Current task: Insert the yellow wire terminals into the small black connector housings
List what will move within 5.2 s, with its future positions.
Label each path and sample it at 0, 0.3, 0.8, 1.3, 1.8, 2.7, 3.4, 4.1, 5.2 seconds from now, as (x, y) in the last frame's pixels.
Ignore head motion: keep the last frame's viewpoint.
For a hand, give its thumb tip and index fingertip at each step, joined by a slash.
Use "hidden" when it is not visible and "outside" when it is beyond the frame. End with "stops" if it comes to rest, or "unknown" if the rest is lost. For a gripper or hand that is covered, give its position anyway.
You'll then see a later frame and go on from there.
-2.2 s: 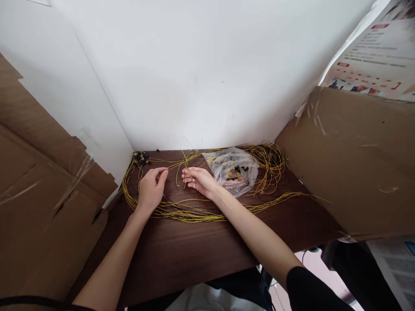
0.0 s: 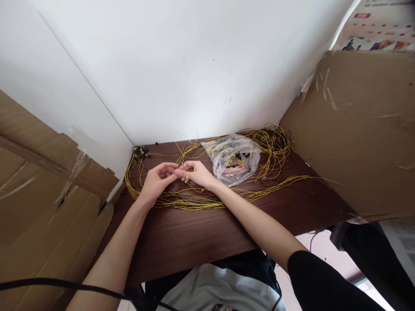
left hand: (182, 174)/(178, 167) (179, 172)/(175, 163) (181, 174)/(176, 163) (181, 174)/(177, 165) (181, 174)/(177, 165) (181, 173)/(176, 164) (180, 172)/(176, 164) (179, 173)/(177, 165) (164, 171)/(166, 163)

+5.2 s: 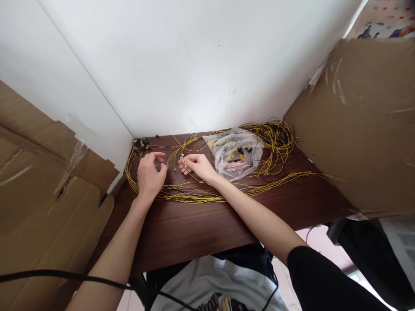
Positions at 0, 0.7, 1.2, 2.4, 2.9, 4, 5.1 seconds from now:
left hand: (164, 164)/(166, 156) (180, 165)/(179, 167) (178, 162)/(178, 163) (172, 158)/(177, 159) (160, 154)/(166, 156) (164, 157)/(166, 156) (168, 157)/(170, 156)
right hand: (180, 160)/(179, 164) (180, 165)/(180, 164) (177, 168)/(177, 169) (172, 141)/(172, 139) (181, 141)/(180, 140) (173, 156)/(172, 152) (173, 151)/(173, 152)

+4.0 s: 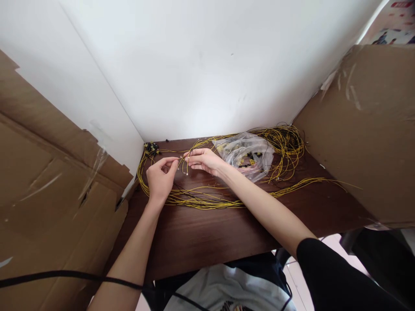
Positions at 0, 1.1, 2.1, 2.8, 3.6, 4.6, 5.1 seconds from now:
yellow and black wire pair: hidden hidden hidden hidden (177, 153) (192, 164) (161, 168)
left hand: (178, 161)/(179, 160) (182, 162)/(183, 160) (185, 164)/(183, 160) (182, 166)/(182, 164) (161, 159)/(158, 156) (187, 168)/(190, 172) (149, 150)/(150, 157)
right hand: (186, 161)/(185, 157) (185, 156)/(186, 157) (185, 155)/(186, 156) (186, 150)/(187, 151) (202, 139)/(204, 138) (230, 126)/(232, 124) (234, 131)/(236, 129)

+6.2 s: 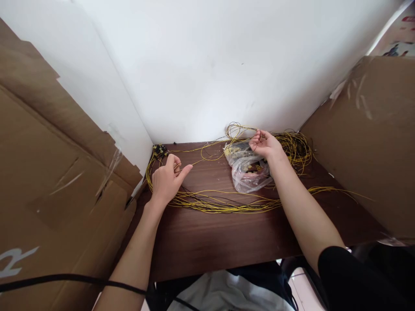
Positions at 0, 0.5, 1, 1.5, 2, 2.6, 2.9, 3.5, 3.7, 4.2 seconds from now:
tangled bunch of yellow and black wires: (292, 149) (292, 149) (291, 146) (296, 143) (286, 131) (289, 137) (301, 142) stops
yellow and black wire pair: (189, 166) (186, 157) (178, 153) (175, 168) (174, 166) (183, 170) (198, 165) (215, 162) (226, 162) (245, 159)
left hand: (190, 165)/(179, 164) (182, 160)/(186, 161) (150, 151)/(160, 159) (142, 155)/(139, 163) (142, 155)/(139, 164) (148, 153)/(148, 161) (189, 145)/(188, 157) (211, 149)/(206, 143) (224, 149)/(222, 148) (241, 163)/(239, 167)
right hand: (258, 132)/(260, 131) (257, 134)/(259, 133) (257, 136)/(259, 134) (264, 130)/(266, 127) (270, 122)/(269, 120) (284, 137)/(282, 129) (266, 145)/(262, 145) (259, 155)/(253, 157) (254, 158)/(249, 159) (252, 157)/(245, 154)

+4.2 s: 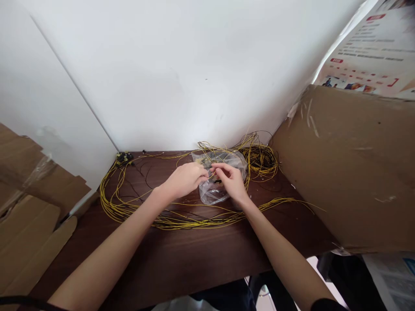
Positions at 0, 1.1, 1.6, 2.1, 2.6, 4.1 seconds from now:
yellow and black wire pair: (210, 173) (197, 174) (207, 172) (209, 171) (199, 161) (200, 161)
left hand: (206, 176)/(205, 180) (176, 180)/(175, 186) (190, 178)/(189, 185) (193, 177)/(193, 183) (178, 165)/(177, 168) (182, 165)/(181, 168)
right hand: (216, 170)/(210, 167) (242, 161)/(241, 160) (250, 159)/(250, 156) (247, 159)/(247, 159) (252, 158)/(250, 156) (246, 164)/(248, 161)

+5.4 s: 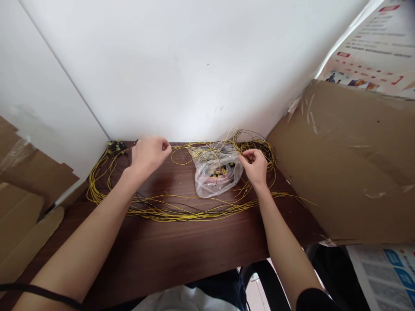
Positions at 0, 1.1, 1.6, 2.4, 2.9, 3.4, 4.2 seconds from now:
yellow and black wire pair: (193, 149) (194, 149) (193, 149) (193, 150) (192, 147) (204, 153) (205, 156)
left hand: (170, 148)/(167, 149) (169, 148)/(168, 149) (166, 149)/(164, 151) (164, 150)/(162, 150) (160, 147)/(158, 148) (186, 155)/(184, 158) (194, 164)/(188, 171)
right hand: (241, 156)/(244, 155) (244, 156)/(242, 154) (243, 154)/(241, 153) (242, 154)/(243, 153) (249, 152)/(250, 150) (239, 159)/(241, 149) (230, 157)/(226, 154)

